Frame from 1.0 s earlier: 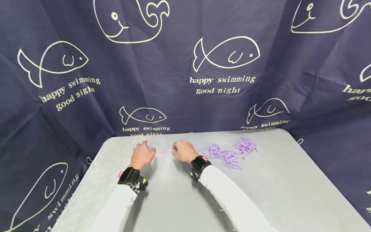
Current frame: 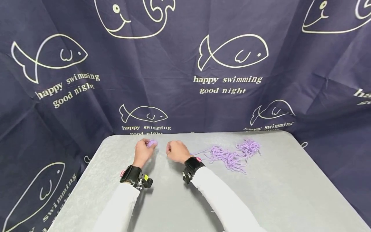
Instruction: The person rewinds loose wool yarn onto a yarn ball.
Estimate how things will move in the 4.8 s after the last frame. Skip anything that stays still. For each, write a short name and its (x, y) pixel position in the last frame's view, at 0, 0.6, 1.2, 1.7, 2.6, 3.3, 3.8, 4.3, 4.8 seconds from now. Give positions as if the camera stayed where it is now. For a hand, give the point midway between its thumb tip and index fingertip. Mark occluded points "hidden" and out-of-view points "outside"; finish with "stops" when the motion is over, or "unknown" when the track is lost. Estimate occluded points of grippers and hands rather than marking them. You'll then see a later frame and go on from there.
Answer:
small purple yarn ball: (152, 143) (172, 141) (175, 131) (149, 121) (164, 122) (164, 119) (164, 123) (161, 124) (160, 126)
left hand: (150, 144) (171, 140) (171, 135) (146, 124) (162, 124) (162, 122) (161, 126) (158, 125) (157, 127)
right hand: (165, 153) (177, 144) (178, 143) (210, 139) (208, 138) (189, 131) (210, 136) (218, 144) (243, 149)

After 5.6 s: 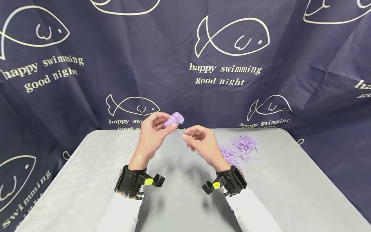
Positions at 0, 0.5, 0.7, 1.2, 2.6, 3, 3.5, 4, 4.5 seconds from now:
small purple yarn ball: (175, 120) (168, 121) (172, 134) (188, 140) (181, 120) (174, 120) (188, 147) (185, 126) (177, 126)
loose purple yarn: (238, 151) (236, 149) (233, 149) (236, 149) (236, 148) (235, 148) (228, 151) (235, 149) (236, 148)
left hand: (171, 122) (166, 122) (171, 135) (184, 141) (175, 123) (170, 121) (186, 147) (178, 128) (174, 126)
right hand: (181, 136) (184, 139) (192, 131) (196, 128) (188, 137) (186, 137) (200, 124) (192, 133) (186, 139)

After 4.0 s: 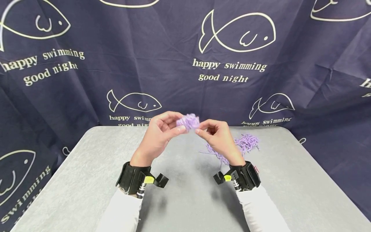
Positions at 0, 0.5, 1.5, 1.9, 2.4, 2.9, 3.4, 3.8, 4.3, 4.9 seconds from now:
small purple yarn ball: (189, 122) (180, 123) (185, 119) (181, 129) (194, 141) (179, 115) (183, 133) (195, 147) (187, 117) (184, 138)
loose purple yarn: (239, 147) (240, 146) (241, 146) (240, 146) (231, 149) (240, 147) (232, 148) (229, 149) (240, 146) (233, 148)
left hand: (182, 125) (177, 123) (182, 121) (180, 130) (190, 142) (175, 118) (182, 134) (191, 147) (180, 120) (182, 138)
right hand: (195, 130) (189, 136) (189, 137) (189, 136) (201, 124) (189, 139) (197, 128) (205, 120) (190, 137) (195, 130)

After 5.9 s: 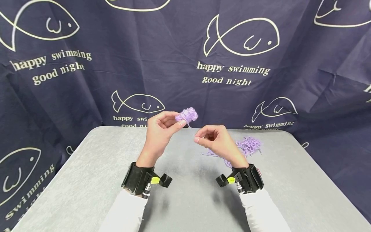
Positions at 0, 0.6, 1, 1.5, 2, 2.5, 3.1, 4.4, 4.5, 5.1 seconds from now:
small purple yarn ball: (187, 116) (188, 134) (200, 147) (190, 120) (190, 135) (201, 143) (186, 119) (195, 121) (190, 119) (199, 141)
loose purple yarn: (243, 148) (234, 151) (234, 151) (247, 148) (241, 149) (236, 150) (246, 148) (246, 148) (247, 148) (237, 150)
left hand: (181, 120) (186, 134) (196, 147) (185, 125) (187, 136) (196, 144) (184, 121) (190, 125) (186, 123) (197, 142)
right hand: (194, 140) (202, 128) (211, 119) (194, 142) (200, 132) (209, 123) (195, 141) (199, 136) (197, 138) (206, 127)

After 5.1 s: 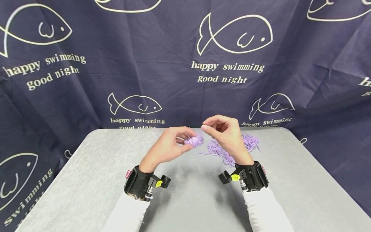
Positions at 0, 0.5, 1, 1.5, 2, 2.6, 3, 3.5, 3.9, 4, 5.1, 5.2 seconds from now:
small purple yarn ball: (194, 141) (197, 132) (182, 119) (195, 143) (196, 129) (182, 125) (193, 142) (194, 127) (181, 117) (181, 119) (195, 127) (192, 122)
loose purple yarn: (232, 149) (233, 149) (242, 147) (232, 149) (234, 148) (240, 147) (231, 150) (233, 149) (241, 147) (241, 147) (233, 150) (233, 150)
left hand: (193, 142) (191, 136) (179, 122) (193, 144) (190, 132) (179, 127) (191, 143) (189, 131) (177, 121) (177, 121) (188, 129) (185, 125)
right hand: (201, 126) (201, 128) (193, 140) (202, 126) (199, 130) (192, 137) (202, 125) (200, 130) (191, 142) (191, 142) (199, 132) (196, 135)

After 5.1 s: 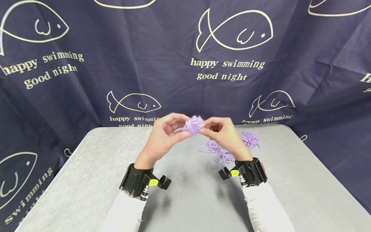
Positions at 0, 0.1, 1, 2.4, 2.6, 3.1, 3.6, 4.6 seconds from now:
small purple yarn ball: (194, 125) (191, 120) (193, 137) (184, 131) (188, 138) (195, 142) (179, 115) (193, 135)
loose purple yarn: (232, 148) (233, 148) (230, 148) (236, 147) (231, 149) (231, 148) (241, 145) (232, 147)
left hand: (188, 128) (184, 123) (189, 136) (188, 131) (190, 139) (194, 144) (176, 116) (191, 137)
right hand: (199, 130) (196, 134) (203, 123) (193, 138) (197, 132) (199, 128) (191, 139) (199, 127)

